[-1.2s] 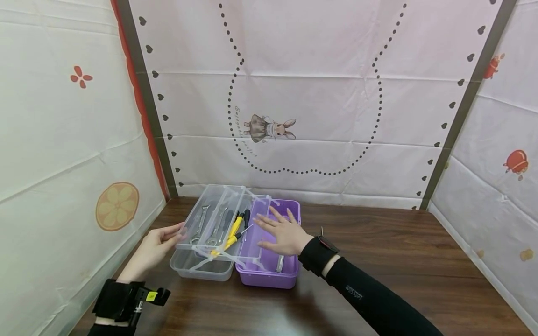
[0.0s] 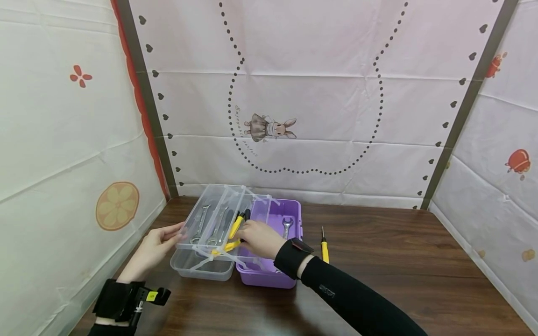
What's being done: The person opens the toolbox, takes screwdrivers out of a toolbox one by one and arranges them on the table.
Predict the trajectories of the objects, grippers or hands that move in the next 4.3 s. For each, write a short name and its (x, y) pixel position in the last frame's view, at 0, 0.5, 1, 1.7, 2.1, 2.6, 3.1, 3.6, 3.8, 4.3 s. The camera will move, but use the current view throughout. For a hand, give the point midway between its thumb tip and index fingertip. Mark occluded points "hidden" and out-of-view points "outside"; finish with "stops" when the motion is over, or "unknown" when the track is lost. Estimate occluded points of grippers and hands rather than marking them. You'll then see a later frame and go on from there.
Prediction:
yellow-handled screwdriver: (234, 245) (234, 247) (237, 243) (249, 237) (264, 236) (287, 238) (315, 235) (331, 248) (334, 251) (335, 254)
right hand: (226, 242) (224, 247) (232, 236) (246, 229) (260, 228) (280, 227) (307, 228) (322, 239) (323, 242) (323, 245)

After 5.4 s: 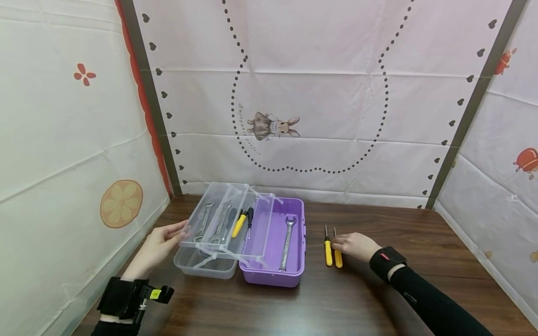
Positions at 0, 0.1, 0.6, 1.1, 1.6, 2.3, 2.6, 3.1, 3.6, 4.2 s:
black-handled screwdriver: (250, 220) (250, 220) (250, 220) (250, 220) (250, 220) (250, 220) (250, 220) (250, 220) (250, 220) (254, 232)
right hand: (326, 244) (327, 243) (327, 231) (319, 221) (305, 223) (272, 221) (257, 222) (242, 222) (242, 221) (244, 225)

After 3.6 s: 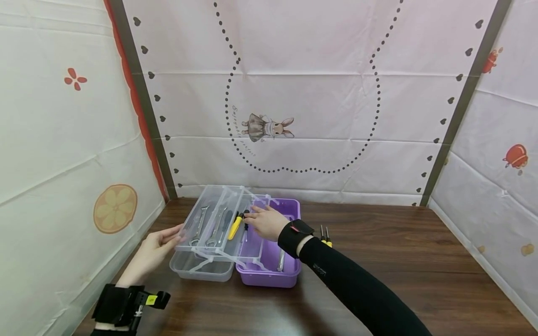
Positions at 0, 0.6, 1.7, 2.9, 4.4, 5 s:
black-handled screwdriver: (246, 225) (250, 233) (250, 229) (292, 212) (338, 251) (337, 252)
right hand: (238, 223) (240, 227) (241, 222) (285, 216) (325, 245) (327, 245)

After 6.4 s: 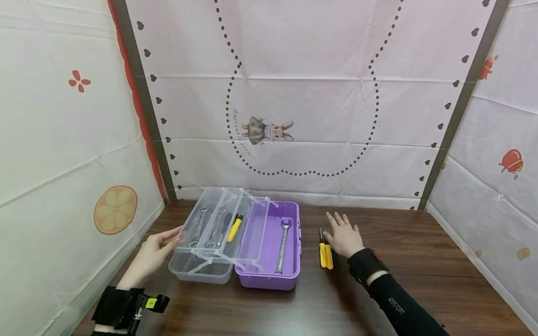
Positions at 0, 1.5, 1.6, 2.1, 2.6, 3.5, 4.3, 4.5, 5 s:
yellow-handled screwdriver: (235, 226) (235, 226) (235, 226) (235, 226) (237, 232) (243, 248) (255, 244) (260, 243) (282, 246)
right hand: (315, 222) (247, 223) (242, 226) (228, 231) (230, 233) (236, 240) (246, 236) (252, 234) (271, 233)

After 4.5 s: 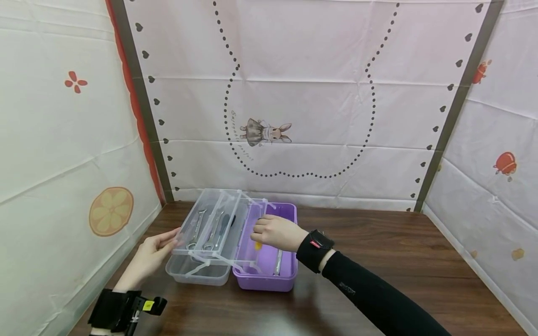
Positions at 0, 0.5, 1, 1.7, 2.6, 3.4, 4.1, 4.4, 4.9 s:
yellow-handled screwdriver: (258, 245) (280, 247) (302, 246) (330, 253) (341, 259) (338, 258) (337, 254) stops
right hand: (250, 236) (269, 235) (289, 234) (318, 249) (329, 254) (326, 255) (329, 245) (324, 237) (311, 233)

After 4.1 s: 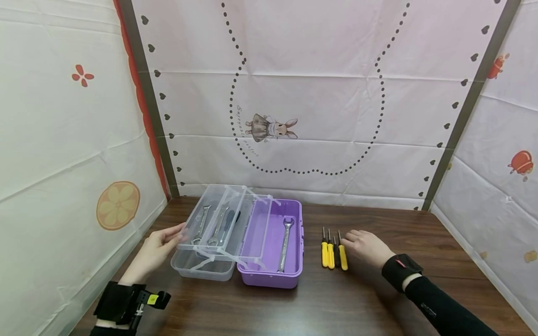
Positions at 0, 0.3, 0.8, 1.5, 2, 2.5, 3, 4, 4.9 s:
left hand: (175, 229) (176, 229) (175, 229) (175, 229) (175, 229) (168, 227) (172, 255) (171, 245) (170, 243)
right hand: (334, 244) (329, 235) (316, 230) (297, 228) (291, 227) (285, 234) (286, 234) stops

